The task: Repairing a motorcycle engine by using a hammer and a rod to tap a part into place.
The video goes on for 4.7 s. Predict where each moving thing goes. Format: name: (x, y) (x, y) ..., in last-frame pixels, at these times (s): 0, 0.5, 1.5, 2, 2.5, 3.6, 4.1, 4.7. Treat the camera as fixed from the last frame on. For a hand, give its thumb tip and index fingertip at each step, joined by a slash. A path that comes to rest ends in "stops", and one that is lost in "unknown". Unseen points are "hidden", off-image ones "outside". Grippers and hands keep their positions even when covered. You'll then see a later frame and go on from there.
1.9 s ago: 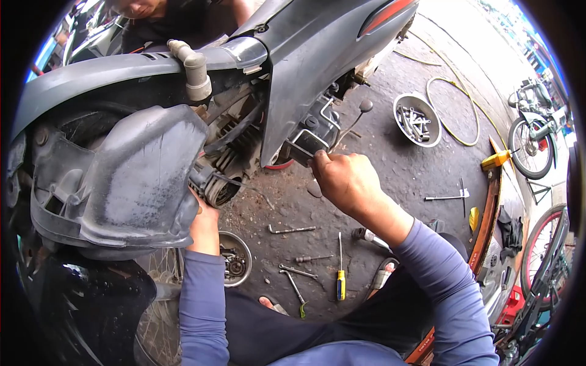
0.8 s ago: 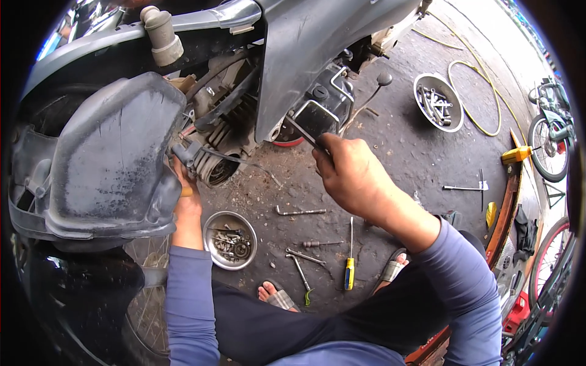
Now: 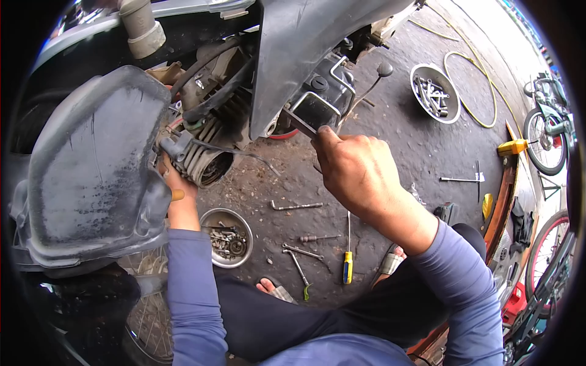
long steel rod: (307, 127) (309, 128) (293, 167) (320, 215) (332, 205) stops
finned engine cylinder head assembly: (205, 163) (211, 160) (192, 161) (189, 158) (182, 159) (194, 164) (194, 166) (185, 160)
left hand: (161, 143)/(172, 132) (166, 139)/(178, 126) (153, 139)/(168, 125) (160, 136)/(183, 125) (150, 140)/(171, 129) (152, 146)/(169, 130) (155, 148)/(172, 130) (150, 147)/(166, 133)
right hand: (330, 150)/(334, 145) (328, 151)/(333, 144) (314, 191)/(325, 189) (341, 226)/(342, 228) (344, 221)/(347, 219) (255, 141)/(234, 133) (247, 147)/(234, 144) (243, 147)/(231, 145)

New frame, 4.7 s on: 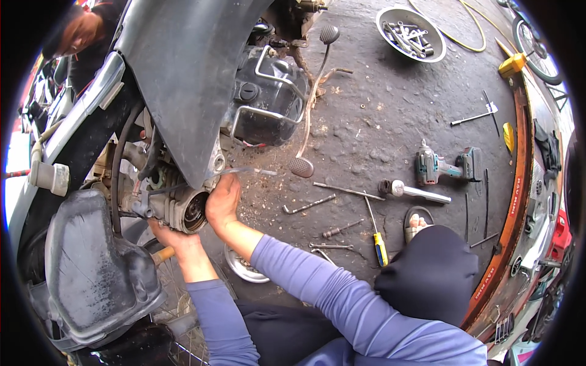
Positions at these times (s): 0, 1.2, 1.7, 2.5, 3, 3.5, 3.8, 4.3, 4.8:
finned engine cylinder head assembly: (180, 206) (193, 200) (190, 204) (188, 207) (181, 204) (179, 198) (179, 196) (177, 198) (191, 194)
left hand: (146, 207)/(155, 187) (155, 216)/(162, 200) (143, 223)/(154, 208) (185, 234)/(156, 199) (191, 219)/(160, 196) (192, 217)/(161, 191) (191, 217)/(156, 190) (188, 217)/(154, 190) (157, 199)/(150, 185)
right hand: (227, 173)/(218, 173) (233, 167)/(227, 163) (232, 164)/(221, 160) (231, 169)/(223, 170) (226, 170)/(223, 166) (225, 165)/(221, 161) (224, 164)/(220, 160) (223, 165)/(219, 163) (231, 157)/(228, 151)

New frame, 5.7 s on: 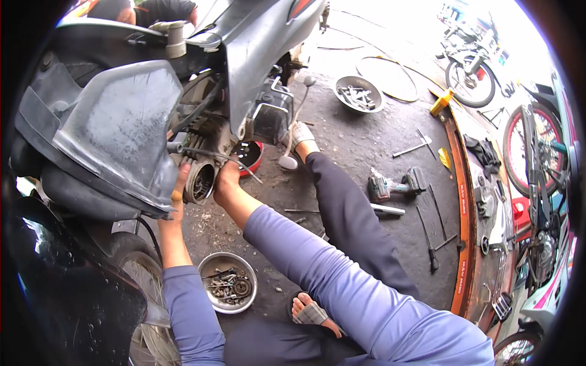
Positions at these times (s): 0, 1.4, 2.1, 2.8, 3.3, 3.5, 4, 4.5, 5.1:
finned engine cylinder head assembly: (201, 177) (188, 188) (184, 188) (189, 182) (165, 196) (149, 209) (163, 208) (173, 198) (178, 192)
left hand: (186, 171)/(170, 154) (195, 205)/(160, 181) (186, 204)/(148, 177) (181, 208)/(164, 193) (116, 191)/(118, 183) (105, 193)/(105, 184) (104, 201)/(109, 192) (113, 189)/(109, 193) (169, 190)/(144, 168)
right hand: (229, 152)/(213, 150) (231, 164)/(216, 162) (225, 165)/(211, 161) (227, 158)/(219, 162) (209, 183)/(205, 193) (206, 202)/(208, 195) (200, 185)/(193, 178) (208, 176)/(196, 180) (203, 171)/(203, 163)

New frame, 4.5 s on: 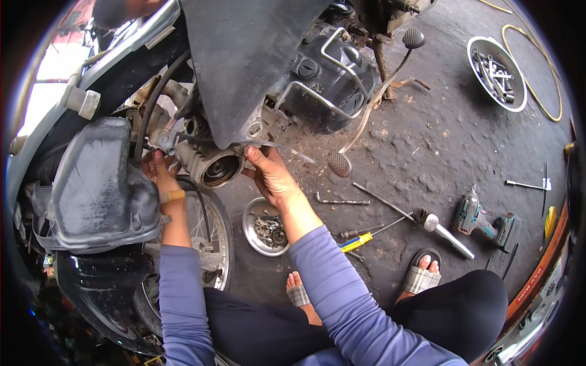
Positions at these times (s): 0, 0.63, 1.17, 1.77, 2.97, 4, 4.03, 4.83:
left hand: (155, 152)/(157, 149) (198, 164)/(183, 132) (213, 175)/(176, 136) (209, 181)/(172, 140) (206, 179)/(172, 141) (204, 179)/(170, 143) stops
right hand: (247, 149)/(253, 133) (244, 141)/(258, 120) (240, 142)/(253, 125) (233, 144)/(258, 119) (230, 149)/(258, 121) (228, 149)/(254, 122) (228, 149)/(255, 122) (228, 154)/(249, 124)

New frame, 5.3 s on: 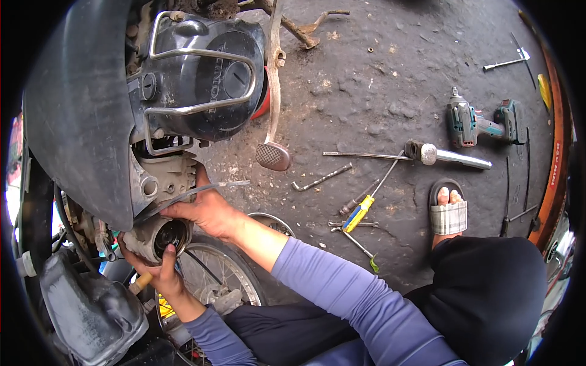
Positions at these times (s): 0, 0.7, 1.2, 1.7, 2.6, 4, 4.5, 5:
finned engine cylinder head assembly: (162, 231) (164, 235) (164, 237) stops
left hand: (170, 247)/(125, 231) (171, 250)/(123, 237) (169, 251)/(125, 237) (169, 252)/(125, 236) (168, 253)/(122, 240) (170, 257)/(127, 243) (171, 258)/(125, 247) (171, 256)/(129, 241)
right hand: (166, 211)/(180, 164) (167, 218)/(179, 169) (166, 215)/(186, 163) (163, 217)/(176, 170) (164, 218)/(176, 170) (167, 226)/(187, 169) (171, 228)/(186, 171) (189, 155)/(184, 147)

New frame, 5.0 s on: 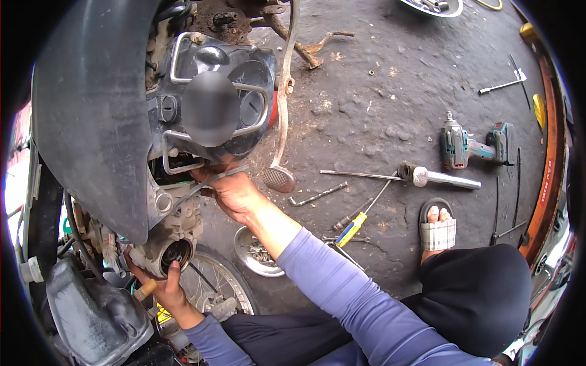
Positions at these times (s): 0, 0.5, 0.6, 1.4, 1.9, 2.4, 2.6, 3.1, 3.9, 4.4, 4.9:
right hand: (196, 169)/(190, 161) (194, 166)/(187, 155) (181, 167)/(182, 150) (161, 203)/(178, 168) (164, 201)/(174, 170) (164, 205)/(179, 169) (163, 207)/(176, 169) (167, 207)/(174, 168) (165, 209)/(179, 171) (169, 207)/(182, 169) (199, 167)/(193, 159)

